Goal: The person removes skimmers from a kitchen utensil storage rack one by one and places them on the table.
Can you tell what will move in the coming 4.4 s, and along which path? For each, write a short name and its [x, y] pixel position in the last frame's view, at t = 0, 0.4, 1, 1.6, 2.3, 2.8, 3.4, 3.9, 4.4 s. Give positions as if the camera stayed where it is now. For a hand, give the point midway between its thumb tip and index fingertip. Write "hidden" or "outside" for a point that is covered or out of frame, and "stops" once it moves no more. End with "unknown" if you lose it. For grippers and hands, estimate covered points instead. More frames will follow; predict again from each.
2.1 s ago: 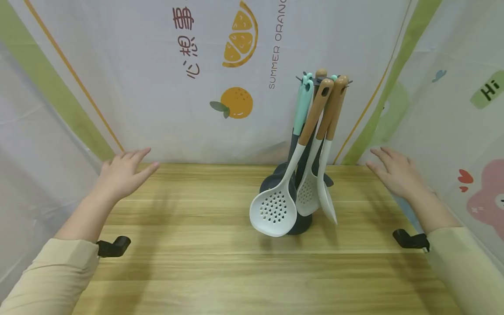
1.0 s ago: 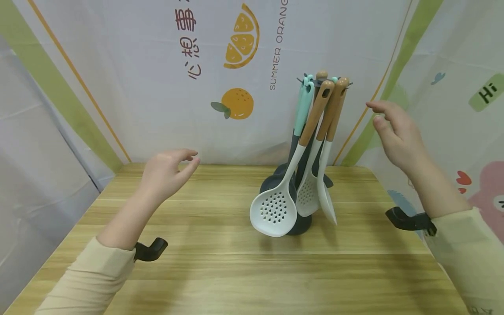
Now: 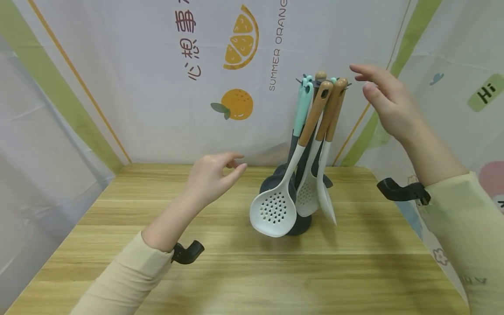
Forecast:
white skimmer with wooden handle: [287, 179] [287, 179] [287, 179] [288, 179] [288, 180] [285, 180] [282, 179] [278, 178] [269, 178]
left hand: [241, 162] [261, 166] [283, 171] [287, 173] [289, 168] [287, 168] [284, 167] [279, 166] [269, 164]
right hand: [355, 74] [343, 67] [322, 73] [323, 77] [324, 73] [325, 73] stops

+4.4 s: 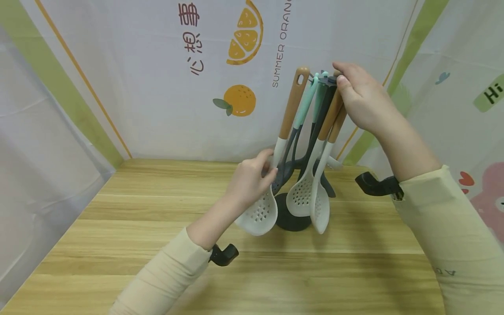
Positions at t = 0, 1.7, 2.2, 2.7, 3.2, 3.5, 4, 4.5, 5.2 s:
white skimmer with wooden handle: [272, 175] [239, 198] [240, 205] [245, 212] [248, 216] [249, 219] [250, 223] stops
left hand: [271, 161] [237, 182] [239, 192] [243, 200] [245, 202] [246, 206] [247, 210] [247, 213] [245, 221]

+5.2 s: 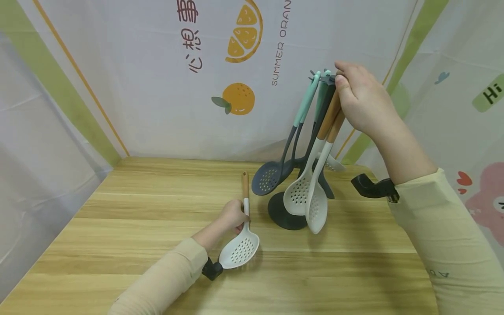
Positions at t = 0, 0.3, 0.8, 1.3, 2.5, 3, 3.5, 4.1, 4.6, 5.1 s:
left hand: [243, 220] [244, 219] [243, 216] [242, 217] [243, 184] [257, 171] [281, 160] [293, 151] [295, 158] [294, 162]

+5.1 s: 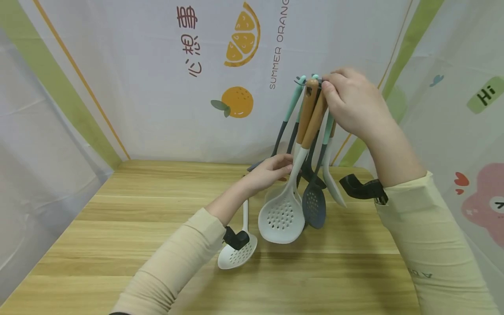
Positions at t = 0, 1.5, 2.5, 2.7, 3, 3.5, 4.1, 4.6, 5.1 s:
white skimmer with wooden handle: [291, 164] [272, 166] [247, 171] [244, 175] [238, 179] [229, 187] [224, 195] [223, 204] [221, 213]
left hand: [291, 164] [275, 155] [249, 155] [245, 157] [239, 160] [229, 167] [223, 174] [220, 181] [219, 188]

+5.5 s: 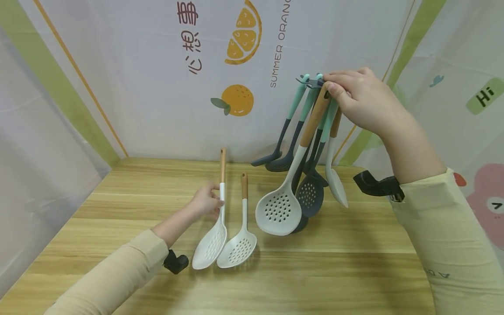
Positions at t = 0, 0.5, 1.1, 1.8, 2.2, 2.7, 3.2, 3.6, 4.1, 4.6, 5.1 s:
left hand: [219, 196] [219, 199] [219, 203] [217, 209] [217, 209] [215, 209] [215, 210] [214, 207] [219, 191] [228, 174] [246, 167]

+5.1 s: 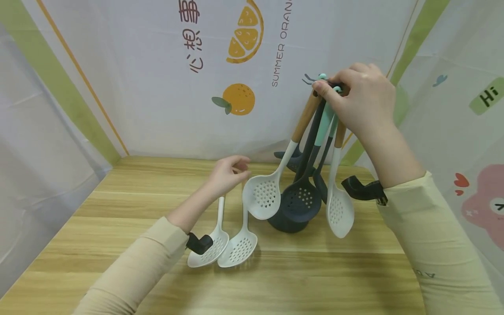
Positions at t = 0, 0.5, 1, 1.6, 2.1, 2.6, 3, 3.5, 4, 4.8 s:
white skimmer with wooden handle: [280, 169] [280, 169] [280, 169] [282, 173] [283, 175] [282, 176] [276, 178] [262, 181] [246, 184] [227, 191]
left hand: [247, 167] [263, 164] [275, 164] [283, 167] [285, 169] [284, 168] [277, 167] [263, 166] [246, 166] [225, 171]
right hand: [322, 84] [324, 84] [332, 81] [332, 81] [331, 82] [332, 83] [331, 83] stops

